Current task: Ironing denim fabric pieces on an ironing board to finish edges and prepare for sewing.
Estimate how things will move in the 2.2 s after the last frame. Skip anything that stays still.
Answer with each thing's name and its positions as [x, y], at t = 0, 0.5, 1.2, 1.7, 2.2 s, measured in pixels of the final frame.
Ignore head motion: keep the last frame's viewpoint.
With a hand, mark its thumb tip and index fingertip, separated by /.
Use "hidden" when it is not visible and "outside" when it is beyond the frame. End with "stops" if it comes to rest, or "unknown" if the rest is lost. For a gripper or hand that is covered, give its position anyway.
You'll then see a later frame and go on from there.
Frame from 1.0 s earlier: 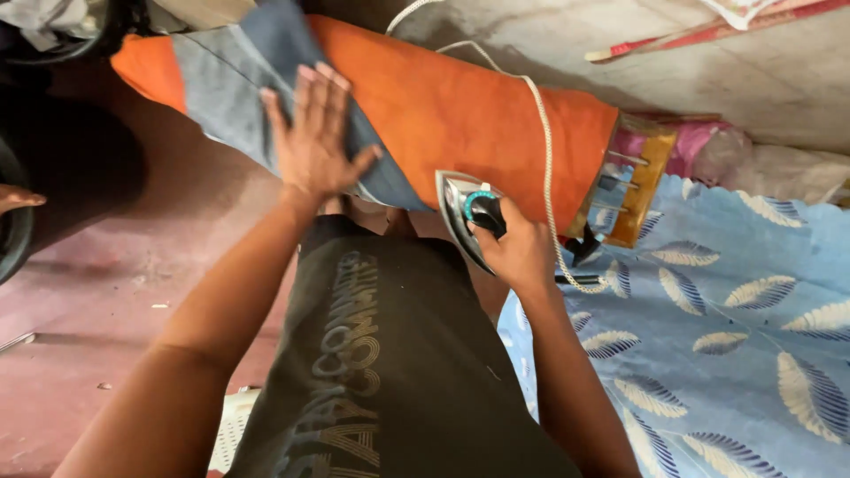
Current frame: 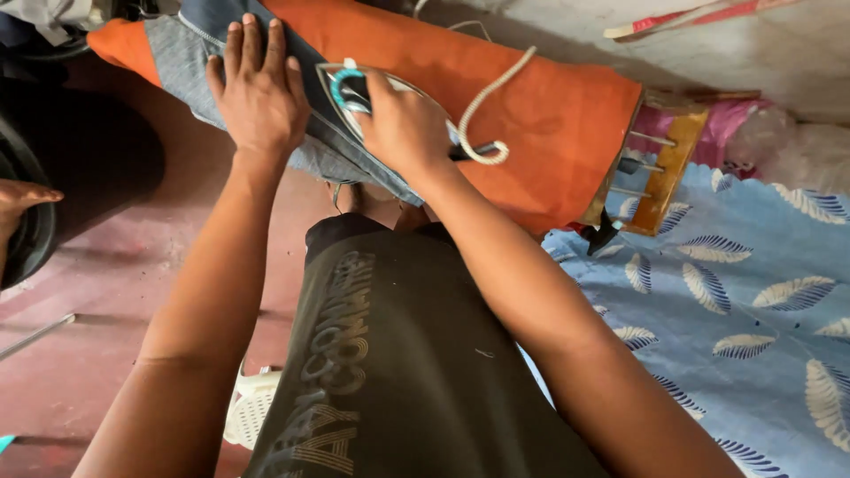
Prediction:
clothes iron with teal dial: [385, 114] [435, 165] [425, 136] [410, 135] [491, 213]
left hand: [295, 59]/[274, 19] [351, 92]/[271, 29] [315, 50]/[282, 7] [320, 84]/[292, 40] [362, 104]/[319, 55]
right hand: [359, 119]/[370, 75] [411, 176]/[426, 140] [404, 147]/[424, 121] [387, 142]/[397, 95] [475, 222]/[493, 194]

